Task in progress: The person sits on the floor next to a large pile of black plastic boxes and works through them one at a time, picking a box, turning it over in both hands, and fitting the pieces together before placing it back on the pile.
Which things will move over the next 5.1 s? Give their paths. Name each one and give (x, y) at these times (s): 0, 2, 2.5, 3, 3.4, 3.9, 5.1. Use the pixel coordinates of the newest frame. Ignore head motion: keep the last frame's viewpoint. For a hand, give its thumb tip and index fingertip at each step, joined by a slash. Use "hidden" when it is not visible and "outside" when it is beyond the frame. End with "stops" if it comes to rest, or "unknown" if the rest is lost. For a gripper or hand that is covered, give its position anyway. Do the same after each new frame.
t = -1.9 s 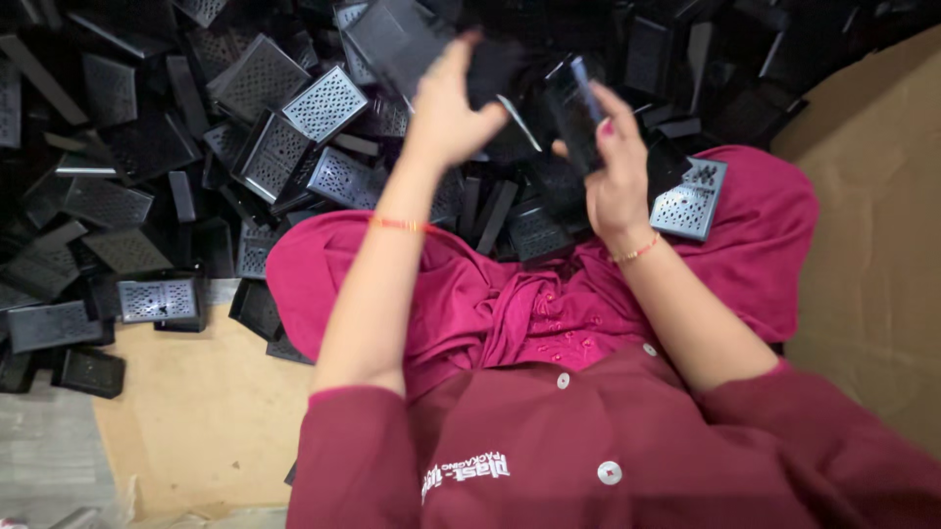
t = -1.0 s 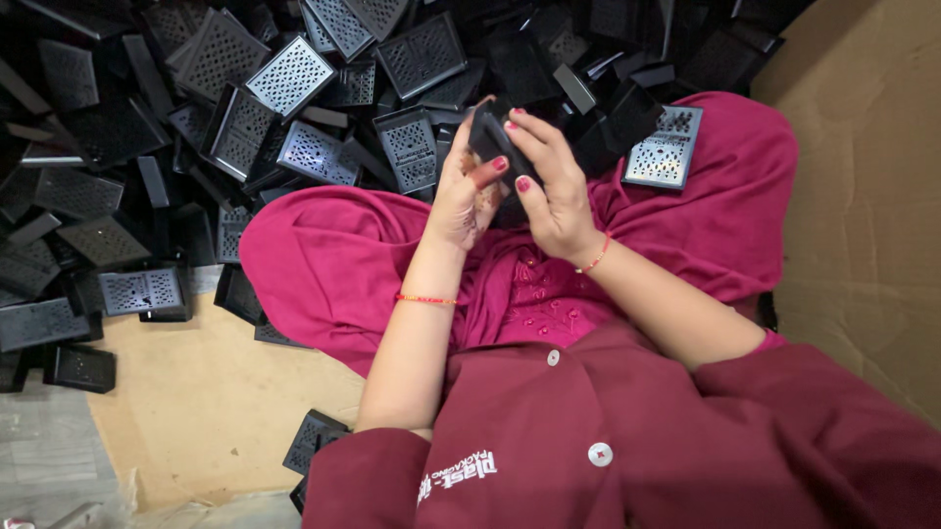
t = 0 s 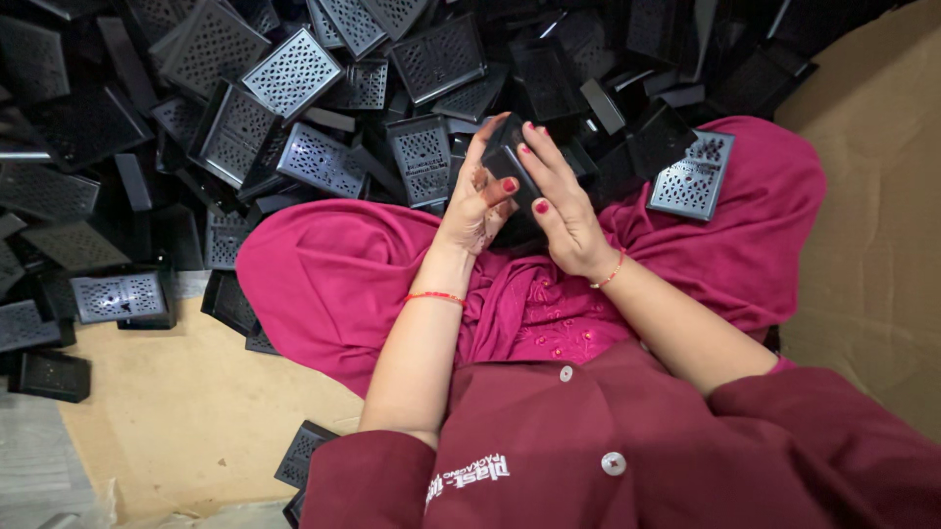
black perforated box lid: hidden hidden outside (431, 103) (443, 71) (473, 78) (479, 104)
black plastic box half: hidden hidden hidden outside outside (492, 65) (490, 98)
left hand: (513, 186)/(500, 116) (392, 82)/(416, 65) (396, 70)/(393, 42) (379, 87)/(393, 61) (422, 66)/(414, 35) (487, 103)/(472, 30) (479, 94)/(473, 70)
right hand: (539, 201)/(521, 150) outside (441, 37)/outside outside outside (500, 104)/(505, 47) (508, 114)/(484, 73)

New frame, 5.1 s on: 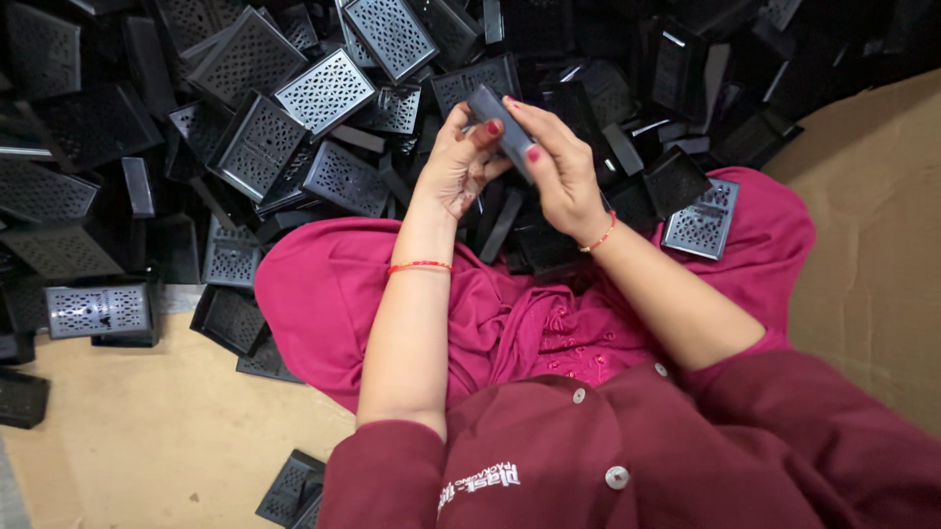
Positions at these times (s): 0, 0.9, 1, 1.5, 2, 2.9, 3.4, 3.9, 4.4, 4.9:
black plastic box half: (507, 128) (494, 129) (497, 112) hidden hidden hidden hidden hidden hidden hidden
black perforated box lid: (325, 91) (325, 91) (325, 91) (325, 91) (325, 91) (441, 100) (418, 111) (439, 98) (495, 98) (504, 111)
black plastic box half: hidden hidden hidden hidden hidden hidden hidden (485, 10) (523, 99) (526, 110)
left hand: (494, 123)/(486, 99) (417, 103)/(455, 120) (416, 102)/(456, 97) (399, 97)/(457, 83) (400, 118)/(455, 101) (412, 96)/(420, 44) (365, 117)/(377, 65) (410, 93)/(410, 52) (503, 111)/(488, 52) (515, 114)/(501, 63)
right hand: (529, 145)/(510, 104) (513, 159)/(523, 119) (540, 128)/(538, 90) unknown

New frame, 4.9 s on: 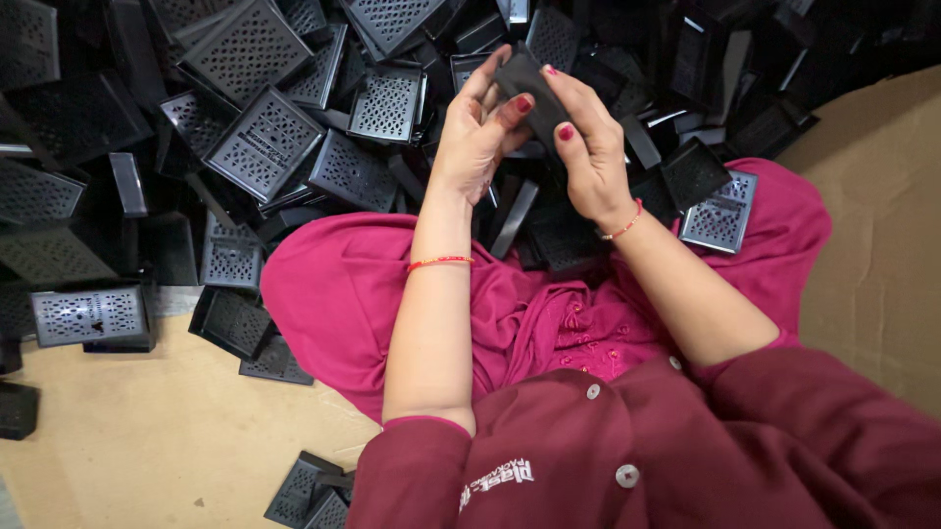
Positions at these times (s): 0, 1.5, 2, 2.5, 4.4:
black perforated box lid: (522, 100) (524, 134) hidden hidden hidden
black plastic box half: (538, 97) (528, 124) hidden hidden hidden
left hand: (526, 101)/(509, 46) (473, 84)/(490, 87) (393, 85)/(447, 57) (376, 113)/(425, 82) (458, 76)/(437, 36)
right hand: (561, 125)/(549, 75) (531, 156)/(536, 108) unknown

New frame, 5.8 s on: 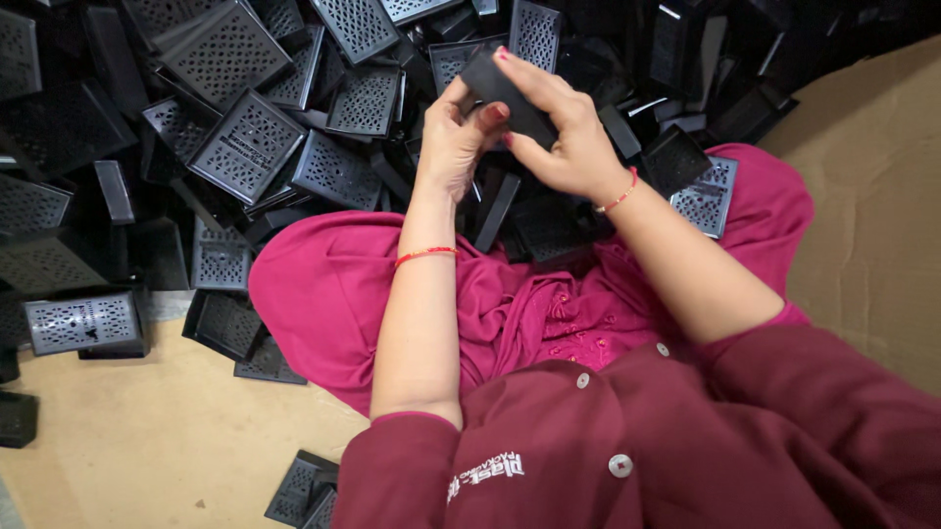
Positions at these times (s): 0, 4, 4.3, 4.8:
black plastic box half: hidden (519, 2) (511, 86) (505, 79)
left hand: (507, 107)/(495, 63) (480, 85)/(464, 39) (482, 93)/(471, 40) (496, 97)/(485, 53)
right hand: (517, 136)/(503, 61) (504, 59)/outside (510, 114)/(512, 56) (517, 109)/(511, 54)

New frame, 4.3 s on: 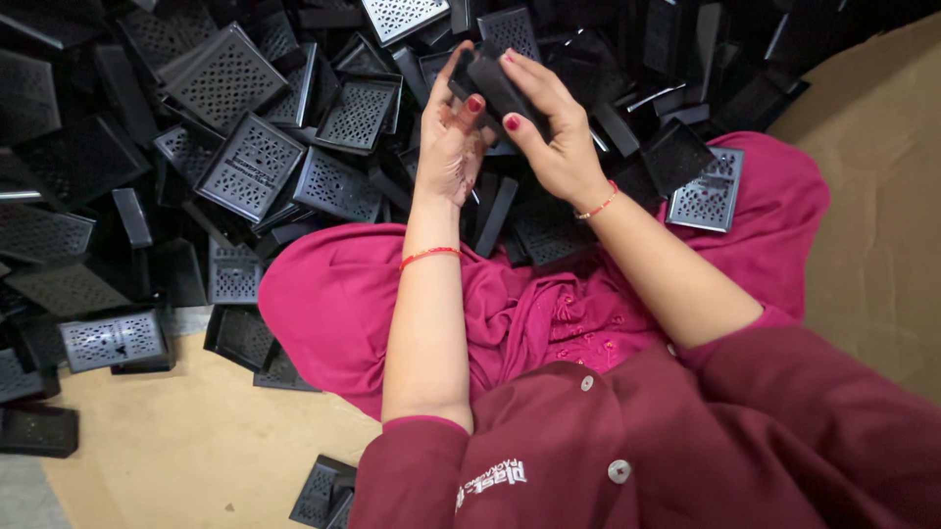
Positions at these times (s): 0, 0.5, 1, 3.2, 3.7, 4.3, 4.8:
black perforated box lid: (509, 32) (509, 32) (509, 32) (503, 44) (465, 117) (454, 105) (435, 104)
left hand: (478, 99)/(466, 47) (493, 102)/(481, 58) (495, 98)/(474, 48) (365, 113)/(427, 92) (423, 91)/(430, 43) (391, 111)/(398, 65) (378, 80)/(403, 49)
right hand: (507, 118)/(506, 61) (514, 113)/(503, 59) (521, 111)/(514, 61) (482, 68)/outside (471, 108)/(465, 101) (463, 41)/outside unknown

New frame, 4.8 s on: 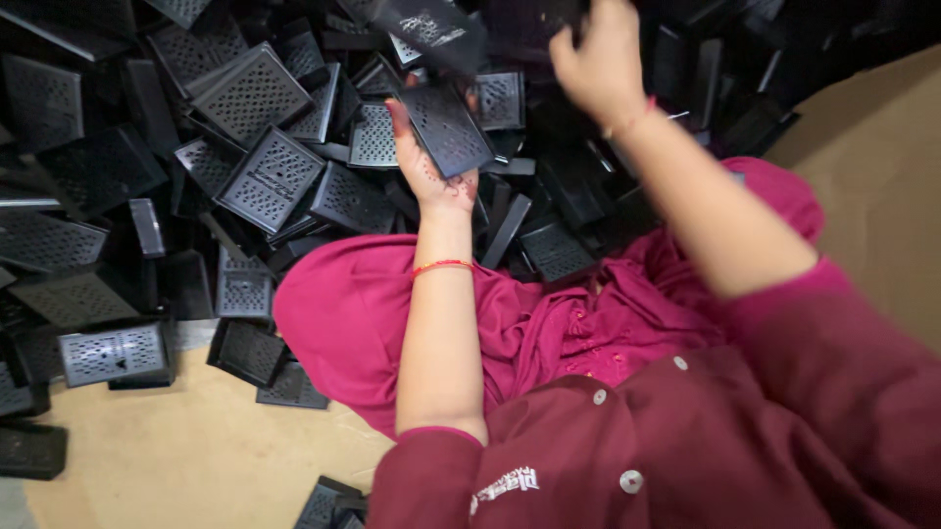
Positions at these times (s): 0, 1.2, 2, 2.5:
black perforated box lid: (445, 128) (464, 124) (507, 119) (506, 112)
black plastic box half: hidden (502, 117) (529, 117) (520, 110)
left hand: (391, 104)/(416, 76) (457, 128)/(453, 73) (530, 145)/(490, 70) (529, 142)/(484, 69)

